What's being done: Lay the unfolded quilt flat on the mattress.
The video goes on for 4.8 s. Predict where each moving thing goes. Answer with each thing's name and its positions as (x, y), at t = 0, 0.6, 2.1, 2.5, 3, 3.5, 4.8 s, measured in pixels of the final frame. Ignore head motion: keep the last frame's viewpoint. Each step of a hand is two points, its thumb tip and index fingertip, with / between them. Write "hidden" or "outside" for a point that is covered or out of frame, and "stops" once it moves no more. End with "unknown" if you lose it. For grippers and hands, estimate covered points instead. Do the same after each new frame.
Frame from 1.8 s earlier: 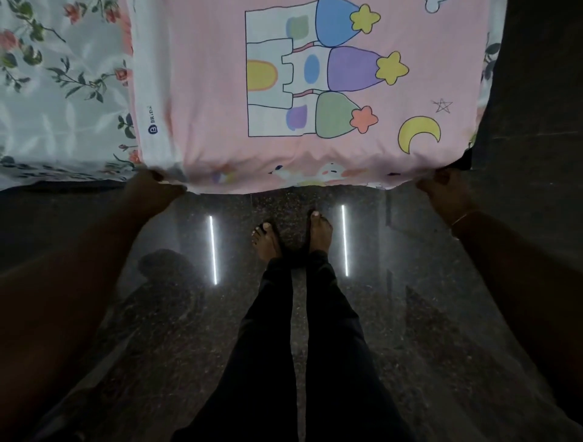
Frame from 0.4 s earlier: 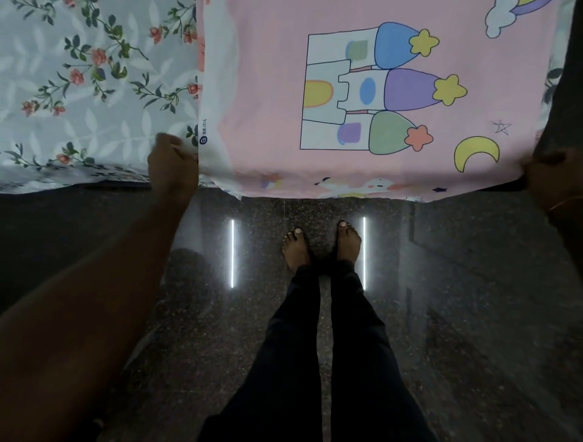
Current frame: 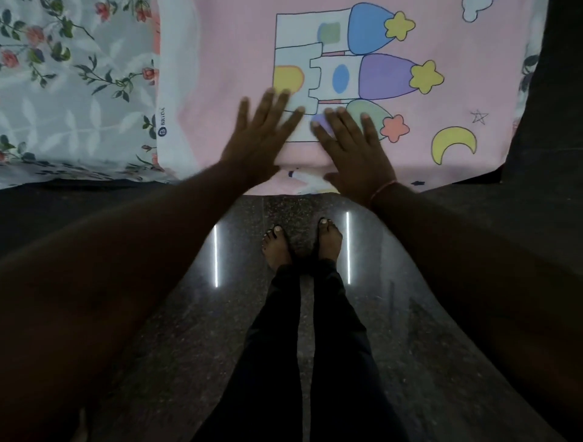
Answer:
pink unicorn-print quilt: (342, 87) (334, 29) outside outside outside outside outside
right hand: (333, 179)/(327, 119) (468, 174)/(466, 115) outside outside outside outside outside

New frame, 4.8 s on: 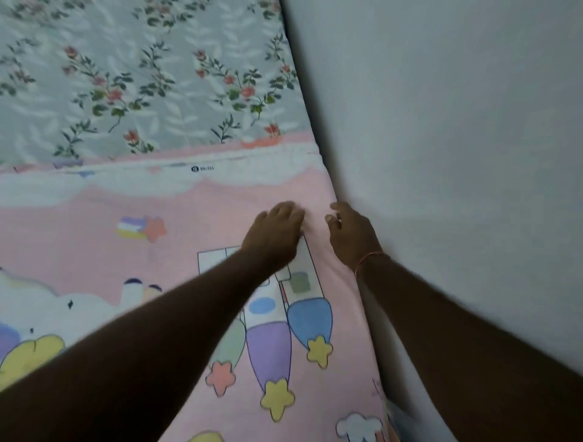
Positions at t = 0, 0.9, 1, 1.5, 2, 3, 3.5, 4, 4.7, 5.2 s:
pink unicorn-print quilt: (182, 305) (246, 279) (246, 279) (245, 275) (245, 273) (209, 337) (213, 346) (220, 343) (205, 310) (245, 271)
left hand: (301, 227)/(302, 205) (293, 149)/(287, 142) (295, 152)/(288, 140) (303, 145)/(298, 143) (298, 131)/(291, 127) outside/(366, 415) outside outside (334, 285)/(334, 266) (287, 142)/(281, 138)
right hand: (330, 216)/(330, 207) (313, 148)/(317, 148) (314, 151)/(316, 147) (312, 149)/(316, 147) (315, 137)/(319, 144) (382, 388)/(377, 395) (382, 410)/(383, 415) (407, 410)/(401, 425) (346, 267)/(345, 252) (316, 145)/(313, 135)

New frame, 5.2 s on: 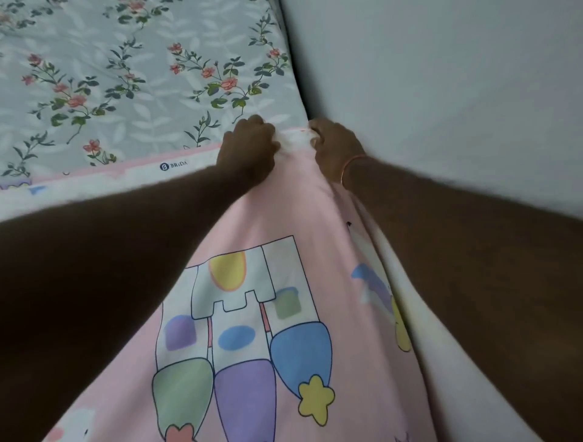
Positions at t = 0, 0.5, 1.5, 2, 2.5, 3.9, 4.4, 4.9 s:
pink unicorn-print quilt: (232, 305) (234, 301) (187, 416) (171, 433) (179, 420) (149, 391) (159, 351) (110, 369)
left hand: (275, 139)/(269, 134) (282, 119)/(276, 118) outside/(386, 441) outside outside (374, 398)/(342, 322) (349, 287)/(327, 240) (292, 335)/(281, 277)
right hand: (314, 140)/(310, 128) (310, 123)/(317, 124) unknown

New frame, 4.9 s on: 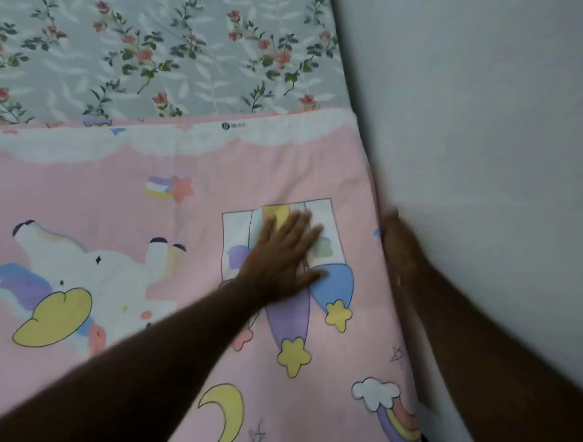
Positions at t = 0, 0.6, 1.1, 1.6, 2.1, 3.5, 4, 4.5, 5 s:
pink unicorn-print quilt: (182, 278) (160, 275) (168, 269) (169, 267) (176, 266) (124, 271) (127, 266) (110, 262) (86, 266)
left hand: (322, 270)/(316, 228) (162, 186)/(169, 155) (145, 131)/(140, 119) (123, 124)/(116, 103) (190, 170)/(191, 137) (7, 134)/(16, 124) (8, 128)/(7, 118) (56, 171)/(57, 144) outside
right hand: (380, 208)/(371, 225) (212, 162)/(223, 135) (215, 130)/(222, 121) (234, 123)/(239, 105) (244, 140)/(266, 113) (102, 130)/(108, 116) (108, 123)/(113, 113) (58, 172)/(71, 148) (56, 168)/(76, 135)

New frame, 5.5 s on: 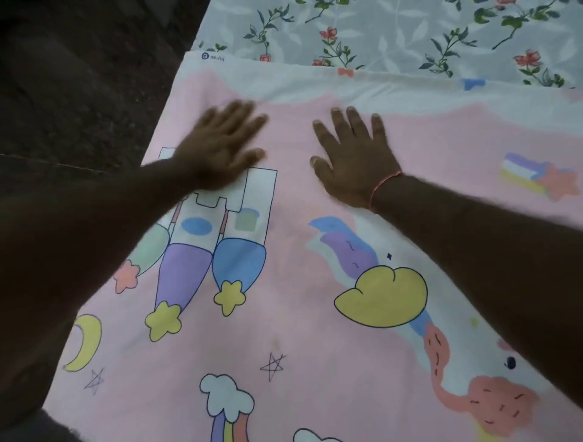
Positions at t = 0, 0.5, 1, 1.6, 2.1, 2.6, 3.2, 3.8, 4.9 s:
pink unicorn-print quilt: (337, 255) (352, 275) (329, 314) (443, 396) (500, 394) (508, 388) (428, 425) (284, 428) (301, 169)
left hand: (259, 150)/(262, 113) (275, 209)/(280, 171) (154, 369)/(150, 299) outside/(334, 440) outside/(517, 407) outside outside outside/(47, 340) (203, 93)/(222, 94)
right hand: (316, 157)/(320, 119) (202, 328)/(219, 302) outside/(184, 357) outside outside outside outside (35, 380)/(167, 395) (251, 66)/(293, 78)

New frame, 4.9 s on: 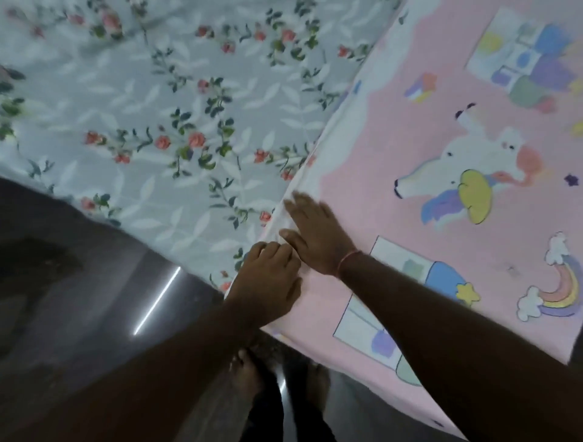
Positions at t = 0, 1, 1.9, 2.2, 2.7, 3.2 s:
pink unicorn-print quilt: (451, 205) (422, 187) (416, 204) (415, 202) (413, 203) (410, 193)
left hand: (298, 281)/(290, 267) (332, 145)/(321, 127) (342, 110)/(335, 96) (346, 101)/(340, 99) (351, 107)/(338, 99) (329, 144)/(324, 136)
right hand: (286, 230)/(289, 202) (349, 104)/(359, 87) (356, 112)/(354, 100) (355, 111)/(352, 103) (358, 112)/(350, 105) (335, 111)/(349, 91)

